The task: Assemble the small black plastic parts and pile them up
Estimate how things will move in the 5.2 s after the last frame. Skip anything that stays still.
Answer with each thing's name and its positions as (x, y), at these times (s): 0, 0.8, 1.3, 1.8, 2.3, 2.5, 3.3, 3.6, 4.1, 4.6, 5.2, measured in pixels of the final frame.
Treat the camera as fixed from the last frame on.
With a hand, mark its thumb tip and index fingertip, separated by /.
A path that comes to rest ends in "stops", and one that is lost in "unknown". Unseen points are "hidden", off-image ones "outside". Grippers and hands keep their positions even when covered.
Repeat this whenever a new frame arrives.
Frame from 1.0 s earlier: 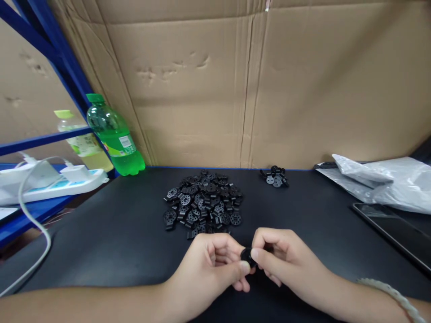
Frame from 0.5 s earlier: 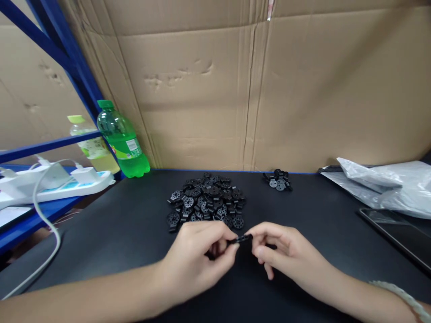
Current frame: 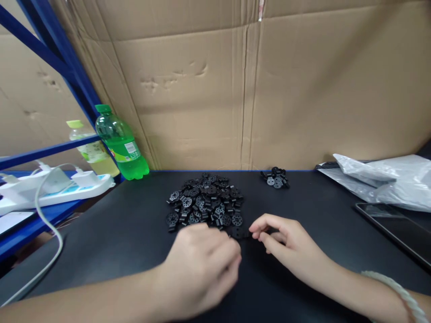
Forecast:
black plastic disc clip: (241, 233) (232, 229) stops
small heap of black plastic parts: (275, 178) (275, 178) (272, 174) (279, 201) (280, 203) (279, 202) (276, 197) stops
black plastic disc clip: hidden hidden hidden hidden hidden hidden (278, 196) (264, 212) (258, 256) (257, 257) (260, 266)
left hand: (236, 250)/(235, 260) (263, 315)/(275, 309) unknown
right hand: (257, 237)/(248, 237) (290, 182)/(282, 173) (266, 181)/(259, 172) (281, 196)/(269, 185) (280, 215)/(287, 215) (278, 214)/(285, 215) (284, 193)/(286, 202) (286, 217)/(283, 223) (285, 255)/(273, 260) (258, 265)/(272, 281) (264, 267)/(283, 289)

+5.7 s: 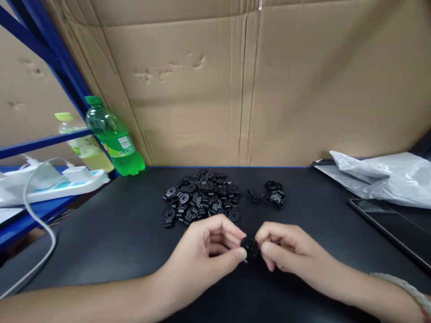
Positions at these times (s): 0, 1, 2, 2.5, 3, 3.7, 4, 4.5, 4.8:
black plastic disc clip: hidden (278, 195) (261, 244) (257, 260) (248, 244) (254, 253) (256, 256) (259, 263) (260, 275)
left hand: (247, 252)/(242, 244) (256, 298)/(275, 301) (268, 273)/(265, 260) (264, 253)/(255, 259) (255, 252)/(252, 241) (260, 257)/(253, 248) (261, 260)/(254, 252) (269, 268)/(256, 259) (270, 269)/(256, 273)
right hand: (256, 245)/(263, 258) (289, 200)/(286, 198) (280, 244)/(267, 244) (276, 257)/(258, 253) (273, 257)/(252, 251) (253, 255)/(267, 275) (255, 256)/(273, 278) (260, 261)/(284, 278) (260, 275)/(285, 295)

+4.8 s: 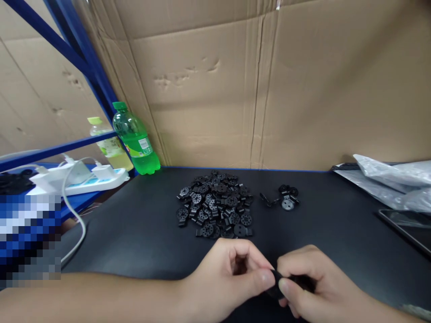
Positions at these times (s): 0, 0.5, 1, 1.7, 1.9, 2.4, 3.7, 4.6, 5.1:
black plastic disc clip: (276, 284) (239, 205) (212, 179) hidden hidden hidden hidden hidden hidden
black plastic disc clip: (269, 201) (269, 201) (269, 201) (272, 203) (271, 215) (265, 246) (269, 262) (222, 184) (221, 182)
left hand: (288, 278)/(271, 281) (233, 200)/(234, 204) (211, 178)/(214, 177) (264, 273)/(285, 276) (264, 260)/(266, 229) (274, 278)/(264, 238) (277, 265)/(265, 254) (220, 184)/(226, 184) (218, 183)/(226, 183)
right hand: (275, 283)/(303, 308) (273, 266)/(278, 291) (276, 265)/(279, 286) (286, 204)/(281, 207) (290, 216)/(282, 221) (269, 257)/(284, 261) (263, 260)/(276, 272) (273, 251)/(272, 259) (270, 253)/(272, 261)

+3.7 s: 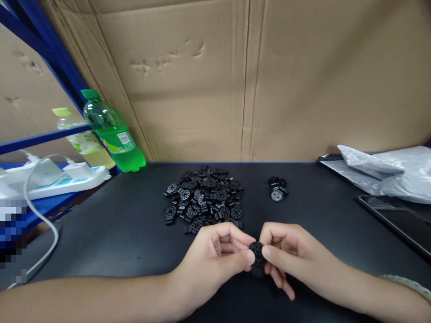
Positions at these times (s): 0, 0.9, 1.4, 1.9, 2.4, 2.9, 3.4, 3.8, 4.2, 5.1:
black plastic disc clip: (257, 256) (209, 179) (208, 177) hidden hidden hidden hidden hidden hidden hidden
black plastic disc clip: hidden hidden hidden (283, 185) (282, 185) (267, 250) (256, 243) (259, 253) (260, 256) (261, 259)
left hand: (266, 258)/(254, 248) (208, 179)/(214, 179) (206, 178)/(214, 177) (259, 291)/(291, 311) (257, 274)/(281, 285) (270, 258)/(262, 236) (259, 246)/(247, 226) (262, 259)/(255, 239) (261, 259)/(253, 243) (263, 260)/(255, 248)
right hand: (252, 254)/(265, 263) (261, 243)/(261, 251) (259, 245)/(261, 253) (291, 192)/(289, 192) (287, 185)/(286, 187) (279, 275)/(266, 294) (266, 256)/(268, 253) (259, 248)/(278, 268) (261, 247)/(280, 268) (259, 249)/(271, 277)

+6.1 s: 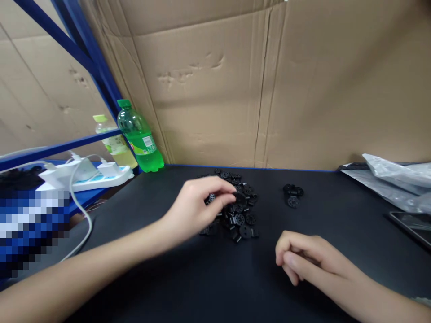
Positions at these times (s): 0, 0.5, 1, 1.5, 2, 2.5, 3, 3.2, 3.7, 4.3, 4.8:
black plastic disc clip: (238, 196) (222, 181) hidden hidden hidden hidden hidden hidden hidden hidden hidden
black plastic disc clip: (293, 201) (293, 201) (293, 201) (295, 195) (279, 253) (275, 260) (277, 271) (276, 270) (274, 266) (229, 195) (228, 196)
left hand: (235, 197)/(236, 201) (219, 182)/(224, 180) outside/(316, 322) (273, 289)/(302, 293) (290, 303)/(271, 233) (283, 269)/(273, 263) (288, 276)/(277, 284) (289, 274)/(280, 283) (278, 267)/(274, 274) (220, 190)/(229, 191) (262, 282)/(302, 293)
right hand: (277, 252)/(288, 275) (277, 255)/(290, 277) (292, 226)/(301, 241) (295, 200)/(288, 189) (283, 250)/(288, 246) (280, 260)/(292, 263) (271, 270)/(288, 296) (270, 269)/(287, 295) (273, 262)/(286, 287) (285, 238)/(289, 259) (311, 198)/(293, 187)

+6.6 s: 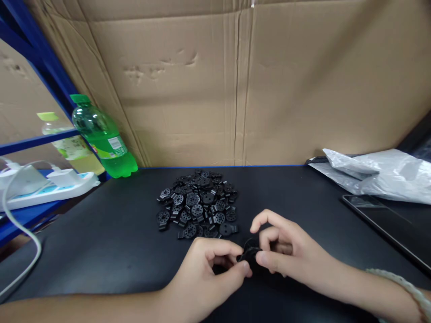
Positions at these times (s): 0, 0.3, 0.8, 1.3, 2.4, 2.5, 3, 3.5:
black plastic disc clip: (251, 250) (252, 255) (252, 256) (251, 257) (256, 279) (256, 278) (251, 261) (247, 266)
left hand: (250, 268)/(253, 283) (255, 270)/(256, 290) (256, 271)/(257, 293) (255, 271)/(257, 294) (260, 274)/(249, 280) (259, 276)/(248, 281) (255, 260)/(242, 272) (244, 266)/(242, 276)
right hand: (252, 256)/(253, 243) (253, 255)/(264, 260) (255, 255)/(265, 264) (254, 252)/(265, 264) (255, 268)/(272, 275) (253, 268)/(271, 275) (249, 269)/(262, 279) (251, 275)/(263, 281)

